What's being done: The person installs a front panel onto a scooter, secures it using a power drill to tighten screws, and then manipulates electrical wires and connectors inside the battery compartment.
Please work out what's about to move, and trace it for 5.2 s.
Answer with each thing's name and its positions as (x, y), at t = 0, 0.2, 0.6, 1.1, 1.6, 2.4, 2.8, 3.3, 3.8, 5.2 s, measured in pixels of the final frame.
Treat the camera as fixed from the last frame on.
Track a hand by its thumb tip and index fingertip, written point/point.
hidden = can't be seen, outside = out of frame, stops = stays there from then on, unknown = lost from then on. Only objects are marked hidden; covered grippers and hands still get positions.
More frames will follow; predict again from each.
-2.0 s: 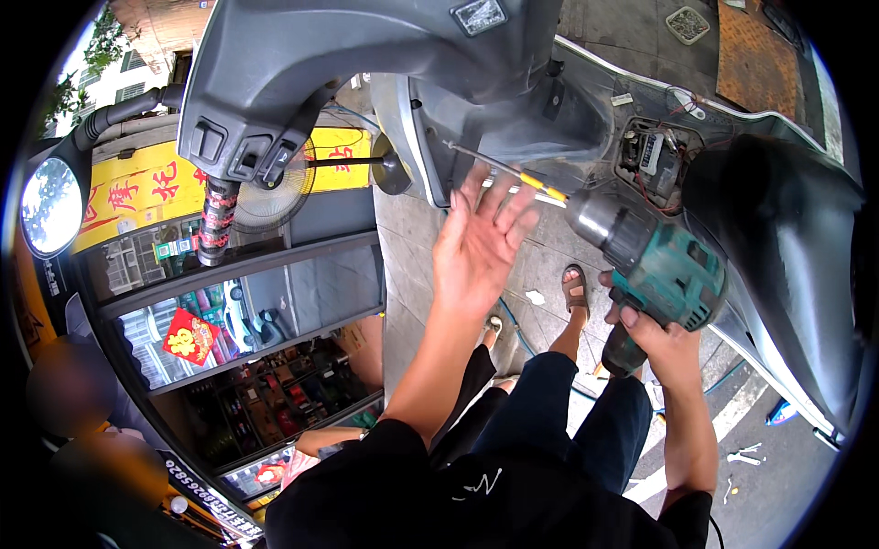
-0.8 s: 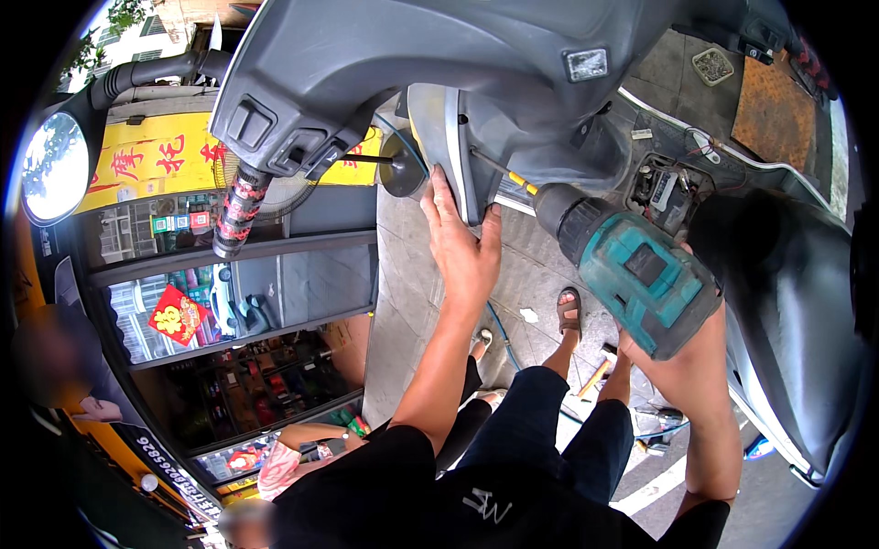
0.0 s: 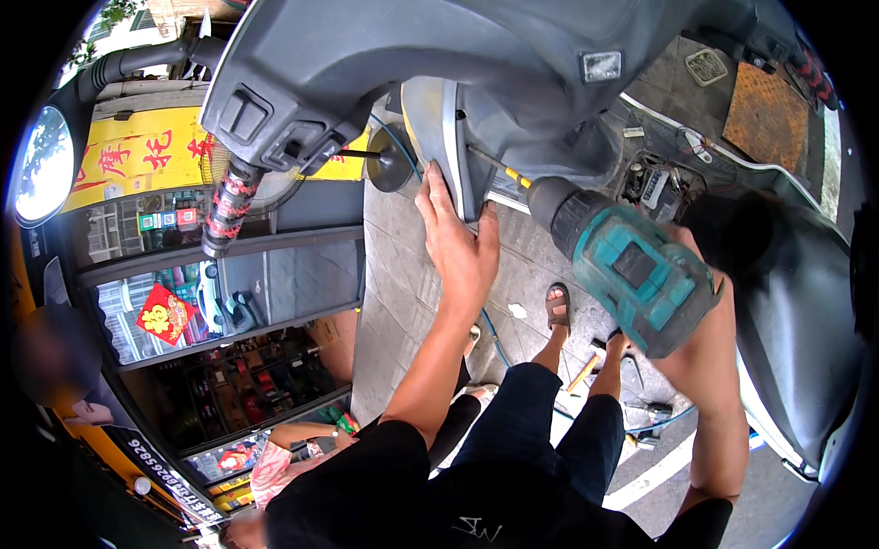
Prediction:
teal cordless power drill: (629, 265) (690, 264) (647, 344) (592, 356) (594, 351) (618, 356) (599, 360) (609, 353) (615, 314) (607, 322)
small metal screw: hidden hidden hidden hidden hidden (537, 247) (507, 227) (495, 211) (480, 199) (503, 203)
left hand: (486, 206)/(428, 164) (488, 200)/(430, 161) (532, 276)/(528, 263) (569, 238)/(562, 231) (541, 279)/(546, 273) (531, 249)/(544, 242) (496, 228)/(513, 225) (481, 214)/(500, 208) (472, 212)/(489, 194) (424, 194)/(489, 181)
right hand: (617, 318)/(642, 239) (679, 319)/(696, 266) (635, 348)/(632, 343) (578, 359)/(580, 353) (578, 356)/(582, 347) (606, 371)/(602, 352) (575, 374)/(589, 354) (581, 364)/(583, 336) (585, 342)/(588, 313) (581, 373)/(615, 314)

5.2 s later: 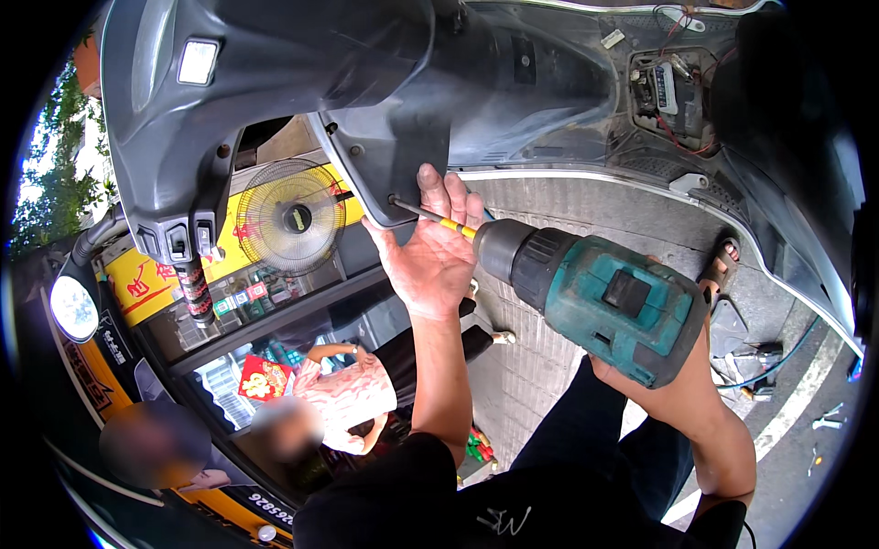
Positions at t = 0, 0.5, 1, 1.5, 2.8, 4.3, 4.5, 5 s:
teal cordless power drill: (604, 295) (626, 249) (630, 244) (620, 245) (678, 283) (689, 218) stops
left hand: (358, 219)/(420, 176) (358, 222)/(405, 178) (361, 223)/(400, 184) (357, 222)/(408, 177) (587, 398)/(594, 391) (653, 32)/(632, 21) (653, 15)/(643, 7) (628, 26)/(626, 19)
right hand: (587, 372)/(606, 281) (602, 322)/(602, 264) (607, 298)/(598, 257) (611, 311)/(620, 245) (666, 296)/(685, 289) (722, 211)/(722, 194) (731, 219)/(730, 204) (720, 205)/(723, 199)

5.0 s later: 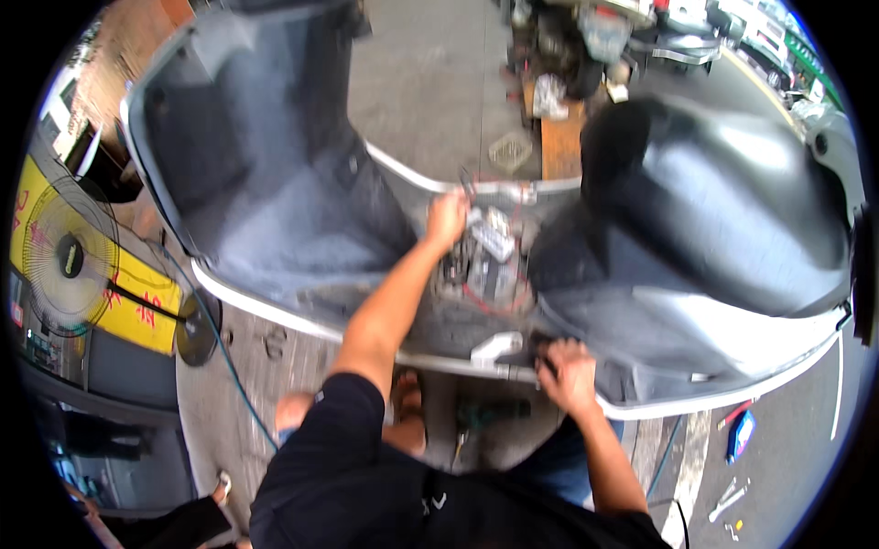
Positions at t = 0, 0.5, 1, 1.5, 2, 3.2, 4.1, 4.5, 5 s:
grey battery tester with red and black leads: (492, 236) (484, 199) (479, 170) (313, 359) (262, 347) (228, 362) (213, 469) (407, 420) (481, 414)
left hand: (455, 204)/(456, 198) (455, 170)/(451, 160) (422, 107)/(428, 106) (264, 289)/(285, 275) (242, 306)/(264, 299) (201, 316)/(216, 293) (125, 427)/(132, 431) (413, 365)/(416, 361) (481, 422)/(476, 402)
right hand: (535, 364)/(538, 355) (536, 352)/(540, 343) (533, 354)/(536, 345) (490, 234)/(496, 237) (488, 235)/(482, 235) (463, 201)/(465, 198) (448, 232)/(458, 211) (479, 425)/(470, 402) (502, 428)/(506, 412)

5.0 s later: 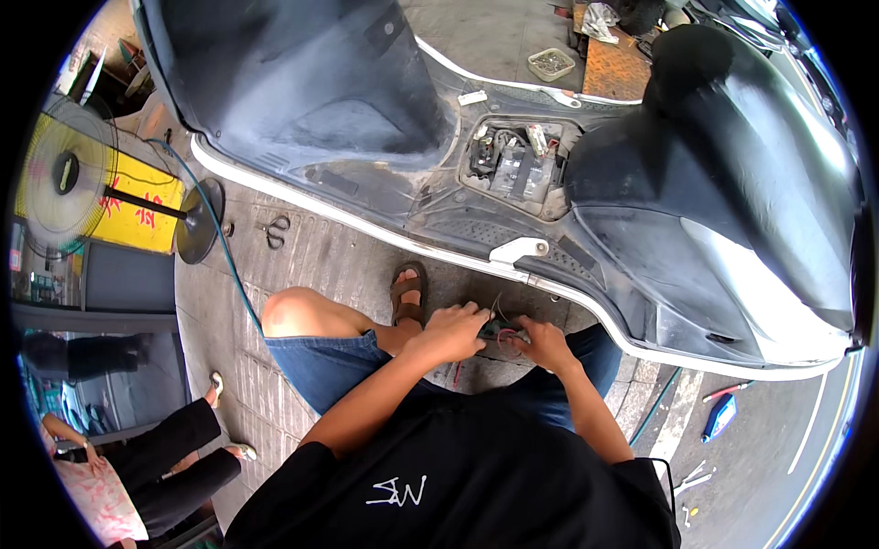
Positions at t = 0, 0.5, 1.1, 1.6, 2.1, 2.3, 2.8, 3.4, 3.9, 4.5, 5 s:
grey battery tester with red and black leads: (508, 322) (546, 324) stops
white wired fuse holder: (537, 139) (537, 139) (538, 141) (515, 128) (504, 128) (502, 133) (501, 137) (500, 143) (497, 139) (496, 141) (493, 146)
left hand: (493, 330)/(491, 306) (504, 136)/(501, 140) (541, 124)/(530, 122) (498, 117)/(508, 115) (491, 127)/(499, 121) (490, 127)/(494, 124) (490, 139)/(491, 132) (491, 144)/(491, 140) (484, 144)/(489, 136) (482, 134)/(485, 127) (481, 140)/(481, 135)
right hand: (512, 340)/(517, 324) (491, 224)/(480, 205) (549, 136)/(548, 124) (528, 135)/(526, 133) (518, 136)/(520, 129) (513, 141)/(513, 135) (513, 141)/(515, 142) (507, 145)/(507, 141) (509, 139)/(512, 136) (508, 141)/(508, 146) (505, 145)/(505, 148)

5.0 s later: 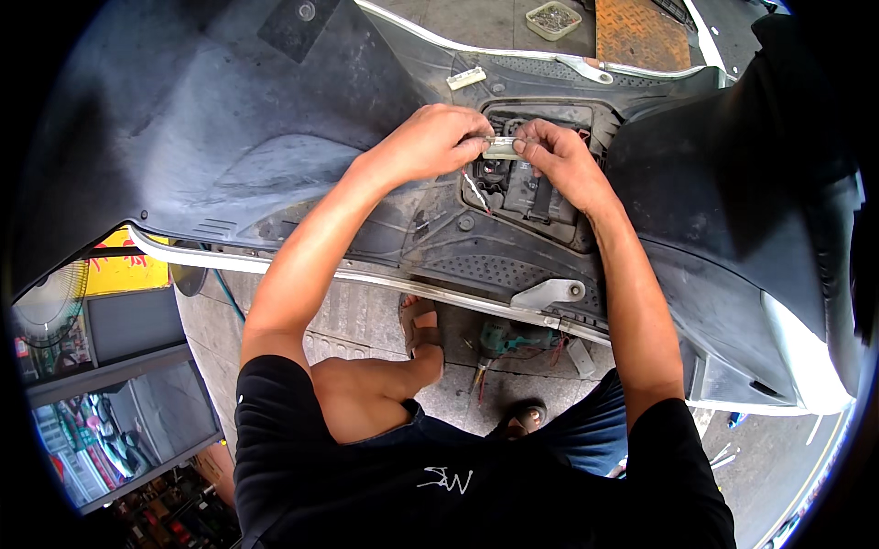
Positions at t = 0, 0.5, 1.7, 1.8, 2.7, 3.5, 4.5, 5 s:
white wired fuse holder: (500, 147) (506, 149) (507, 138) (509, 138) (508, 131) (542, 160) stops
white plastic fuse case: (466, 78) (466, 78) (466, 78) (466, 78) (466, 78) (509, 77) (564, 192) (549, 190)
left hand: (482, 144)/(482, 135) (492, 145)/(485, 139) (493, 137)/(487, 136) (495, 137)/(489, 138) (506, 146)/(493, 131) (508, 83)/(503, 58) (505, 181)/(506, 172) (510, 173)/(516, 168)
right hand: (516, 146)/(516, 148) (518, 150)/(519, 151) (532, 132)/(518, 130) (533, 130)/(519, 129) (522, 134)/(523, 132) (562, 106)/(562, 100) (574, 173)/(564, 176) (553, 178)/(559, 187)

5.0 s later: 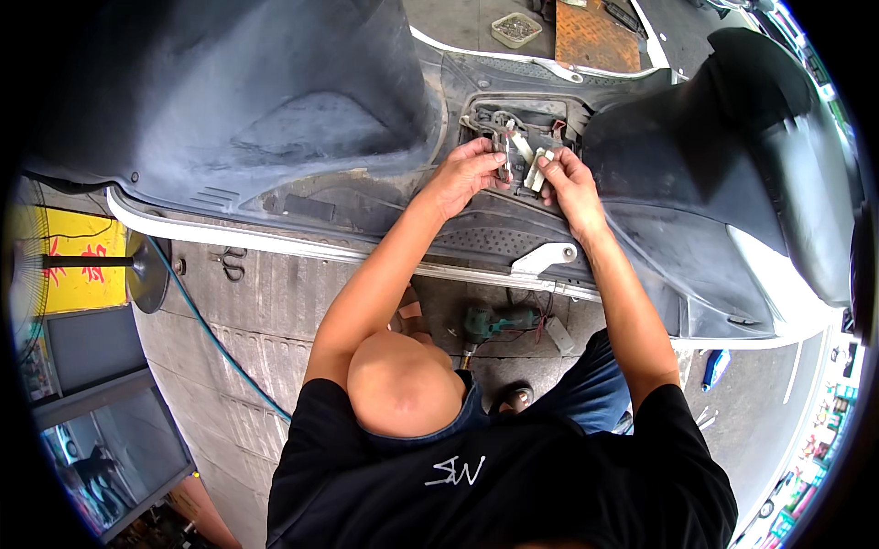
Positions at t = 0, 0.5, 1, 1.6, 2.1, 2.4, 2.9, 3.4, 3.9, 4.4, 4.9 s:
white wired fuse holder: (522, 144) (522, 144) (522, 144) (522, 144) (522, 144) (524, 130) (528, 101) (521, 132) stops
white plastic fuse case: (538, 169) (529, 171) (541, 149) (538, 149) (525, 157) (517, 162) (517, 162) (516, 173) (526, 111) (505, 110) (505, 95)
wire with inline fuse: (504, 162) (511, 169) (519, 158) (517, 148) (526, 146) (528, 130) (513, 86) (518, 99) (513, 116) (493, 118) (496, 103)
left hand: (502, 155)/(506, 152) (523, 166)/(523, 158) (522, 152)/(530, 144) (510, 151)/(511, 145) (507, 144)/(507, 145) (506, 130)/(511, 118) (491, 98)/(489, 95) (500, 114)/(506, 117) (506, 124)/(507, 103) (499, 114)/(503, 115) (496, 101)/(501, 100)
right hand: (540, 159)/(544, 168) (529, 163)/(532, 161) (549, 164)/(549, 152) (543, 171)/(552, 151) (525, 168)/(536, 167) (525, 153)/(536, 154) (537, 144)/(547, 143) (535, 182)/(539, 169) (540, 126)/(542, 112) (522, 119)/(524, 120) (528, 100)/(539, 108)

